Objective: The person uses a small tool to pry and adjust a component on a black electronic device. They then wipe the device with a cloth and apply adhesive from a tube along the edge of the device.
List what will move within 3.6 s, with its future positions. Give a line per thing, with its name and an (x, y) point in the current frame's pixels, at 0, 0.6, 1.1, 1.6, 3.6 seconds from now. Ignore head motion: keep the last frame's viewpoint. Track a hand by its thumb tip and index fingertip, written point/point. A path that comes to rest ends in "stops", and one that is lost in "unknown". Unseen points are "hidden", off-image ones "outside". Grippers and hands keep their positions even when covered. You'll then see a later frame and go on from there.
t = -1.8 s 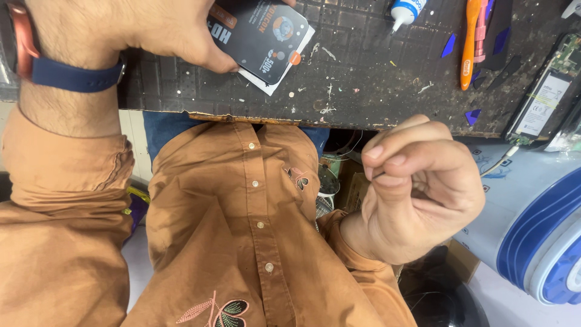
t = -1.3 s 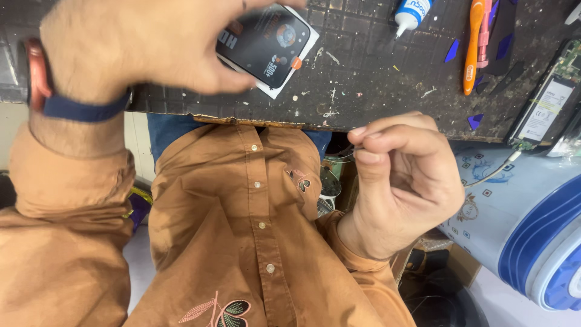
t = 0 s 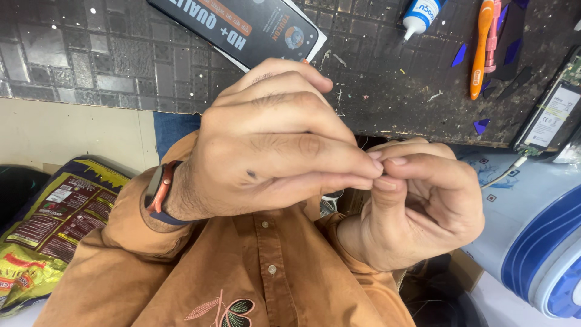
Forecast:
black smartphone with loose printed screen: (243, 22) (243, 22) (243, 22) (281, 57) (273, 39)
left hand: (366, 189)/(373, 165) (366, 187)/(373, 163) (332, 169)/(355, 101) (271, 96)/(312, 20) (267, 94)/(282, 19)
right hand: (383, 163)/(399, 167) (380, 164)/(394, 164) (379, 137)/(388, 140) (321, 81)/(326, 74) (309, 56)/(314, 54)

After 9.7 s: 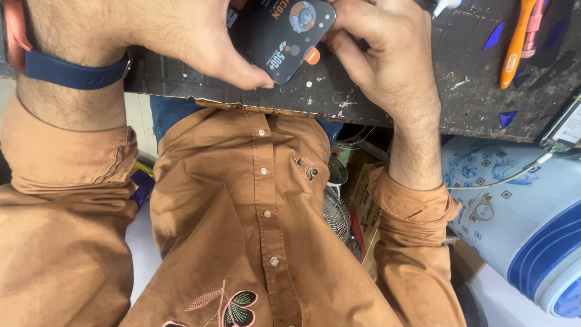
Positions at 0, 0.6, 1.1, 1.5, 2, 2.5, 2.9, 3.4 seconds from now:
right hand: (332, 31)/(322, 25) (329, 38)/(319, 35) (330, 34)/(327, 30) (333, 35)/(332, 31) (344, 31)/(348, 34) (348, 31)/(354, 31) (345, 35)/(353, 37) (331, 38)/(329, 33)

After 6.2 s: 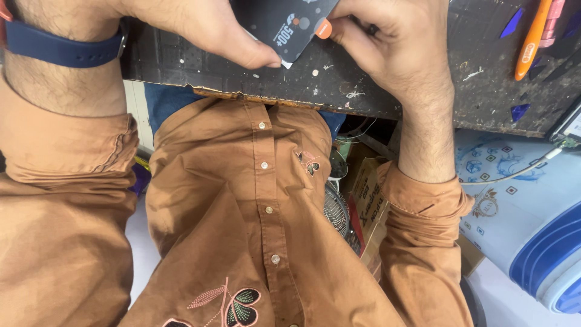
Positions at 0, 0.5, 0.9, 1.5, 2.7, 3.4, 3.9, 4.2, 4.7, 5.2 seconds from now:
black smartphone with loose printed screen: hidden hidden hidden (259, 30) (252, 24) outside (318, 17) (317, 12) stops
right hand: (329, 26)/(327, 16) (336, 26)/(332, 20) (359, 20)/(373, 12) (336, 94)/(358, 96) (352, 46)/(358, 44) (456, 89)/(450, 88) (449, 122)/(471, 146) (456, 134)/(508, 151) (457, 164)/(526, 188) (449, 160)/(555, 192)

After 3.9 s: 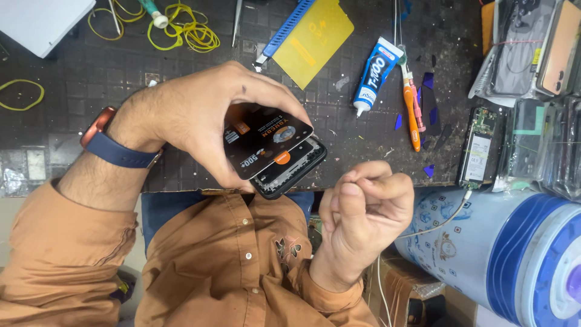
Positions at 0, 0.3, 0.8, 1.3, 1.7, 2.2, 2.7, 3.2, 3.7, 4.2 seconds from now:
right hand: (350, 180)/(367, 191) (349, 186)/(379, 189) (351, 201)/(390, 207) (346, 200)/(400, 205) (345, 202)/(395, 202) (341, 203)/(387, 208) (345, 210)/(380, 203) (344, 213)/(373, 213) (361, 234)/(369, 226) (364, 237)/(379, 224)

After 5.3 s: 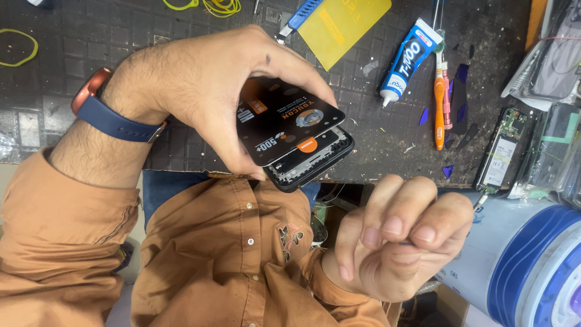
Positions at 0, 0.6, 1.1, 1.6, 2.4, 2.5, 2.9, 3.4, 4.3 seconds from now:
black smartphone with loose printed screen: (287, 123) (286, 123) (285, 124) (284, 125) (285, 127) (287, 133) (290, 148) (295, 151) (295, 154)
left hand: (259, 177)/(330, 113) (256, 177)/(329, 112) (255, 180)/(329, 114) (259, 179)/(327, 116) (259, 183)/(325, 117) (260, 186)/(326, 118) (267, 192)/(316, 123) (266, 189)/(315, 126) (268, 194)/(307, 132)
right hand: (412, 254)/(423, 232) (410, 253)/(416, 232) (410, 256)/(408, 230) (405, 249)/(402, 227) (402, 223)/(390, 203) (384, 197)/(375, 184) (331, 171)/(344, 166) (319, 176)/(331, 158) (324, 183)/(329, 164)

